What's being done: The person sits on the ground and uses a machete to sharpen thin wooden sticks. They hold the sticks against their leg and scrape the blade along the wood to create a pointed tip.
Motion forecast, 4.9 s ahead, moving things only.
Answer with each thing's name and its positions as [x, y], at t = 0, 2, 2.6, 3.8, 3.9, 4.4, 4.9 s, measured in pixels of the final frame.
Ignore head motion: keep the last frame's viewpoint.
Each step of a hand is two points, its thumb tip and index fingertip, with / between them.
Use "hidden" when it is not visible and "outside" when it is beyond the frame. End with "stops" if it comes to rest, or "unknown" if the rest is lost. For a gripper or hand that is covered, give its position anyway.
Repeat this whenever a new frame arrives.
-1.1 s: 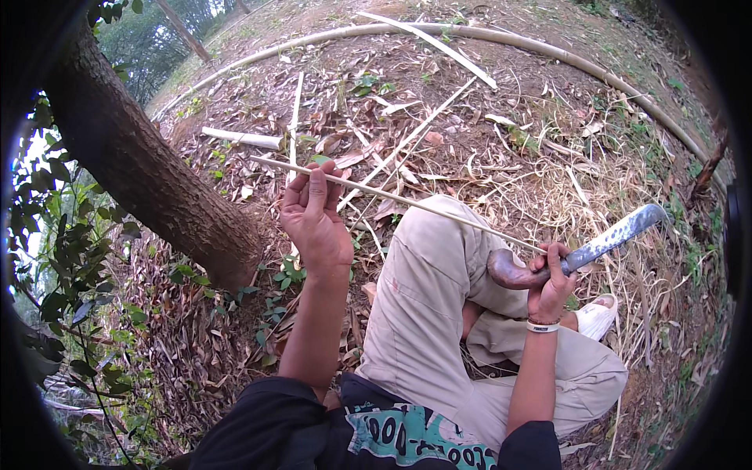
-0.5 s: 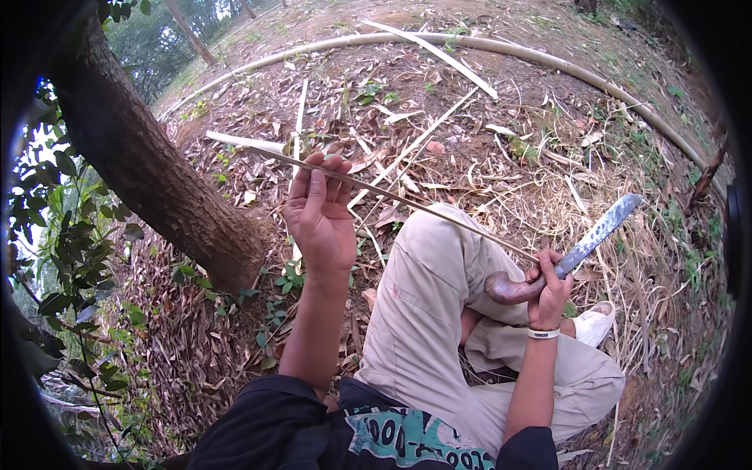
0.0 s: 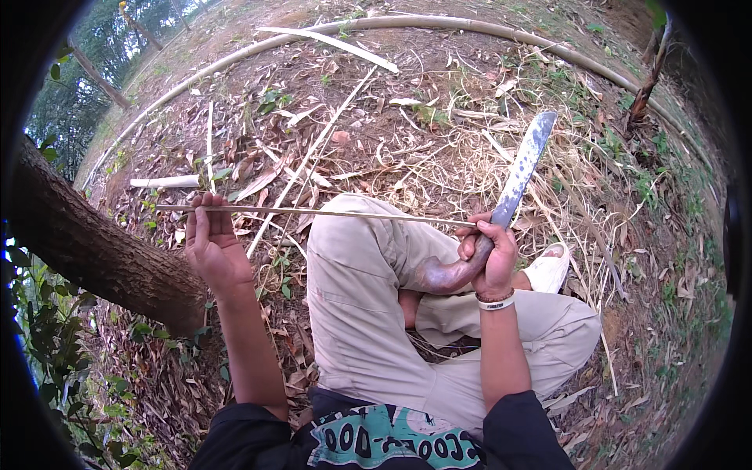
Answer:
machete with wooden handle: [508, 206] [339, 264] [341, 189] [341, 204] [332, 209] [329, 235] [338, 211]
thin bamboo stick: [323, 213] [355, 245] [286, 327] [314, 341] [269, 336] [359, 238] [325, 326]
left hand: [196, 213]/[199, 198] [323, 317]/[328, 331] [271, 411]/[280, 419] [276, 403]/[279, 418] [259, 403]/[266, 417] [351, 249]/[351, 269] [269, 389]/[270, 403]
right hand: [483, 224]/[476, 218] [359, 280]/[398, 268] [379, 231]/[408, 246] [372, 235]/[409, 247] [370, 237]/[405, 249] [359, 253]/[396, 257] [365, 238]/[400, 245]

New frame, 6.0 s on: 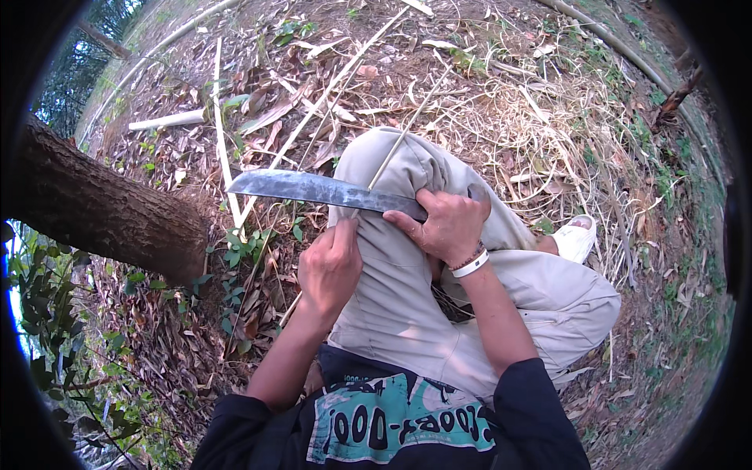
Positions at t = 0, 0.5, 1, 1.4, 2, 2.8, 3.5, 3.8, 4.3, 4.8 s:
machete with wooden handle: [356, 197] [353, 186] [459, 100] [363, 187] [356, 179] [564, 150] [551, 144] [553, 140] [575, 132] [591, 162]
thin bamboo stick: [369, 189] [326, 275] [326, 209] [380, 184] [307, 292] [292, 193] stops
long split bamboo strip: [311, 113] [311, 113] [311, 113] [311, 113] [311, 113] [328, 85] [313, 49] outside outside [585, 174]
left hand: [352, 230]/[352, 227] [305, 329]/[304, 337] [300, 297]/[301, 300] [363, 216]/[358, 227] [291, 348]/[290, 353] [263, 195]/[256, 183] [243, 174]/[251, 181] [234, 132]/[252, 131] [480, 36]/[461, 41] [330, 272]/[328, 268]
right hand: [386, 218]/[430, 213] [392, 212]/[435, 208] [473, 165]/[472, 188] [397, 211]/[437, 211] [420, 192]/[452, 198] [551, 165]/[543, 187] [539, 166]/[531, 187] [540, 161]/[529, 180] [561, 158]/[540, 176] [589, 171]/[553, 157]

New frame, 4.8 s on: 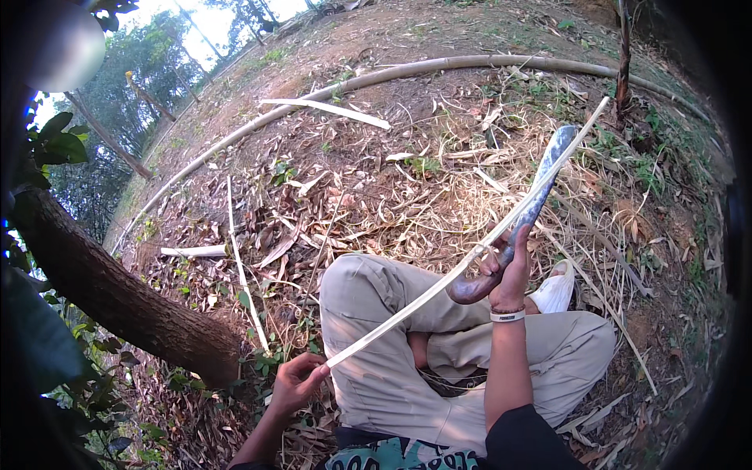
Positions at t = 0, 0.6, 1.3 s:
machete with wooden handle: [528, 216] [486, 222] [495, 224]
long split bamboo strip: [488, 242] [434, 293] [444, 166]
left hand: [325, 367]/[325, 365] [399, 329]/[392, 316] [393, 267]/[406, 278]
right hand: [526, 226]/[493, 229] [458, 245]/[452, 253] [469, 248]/[473, 243]

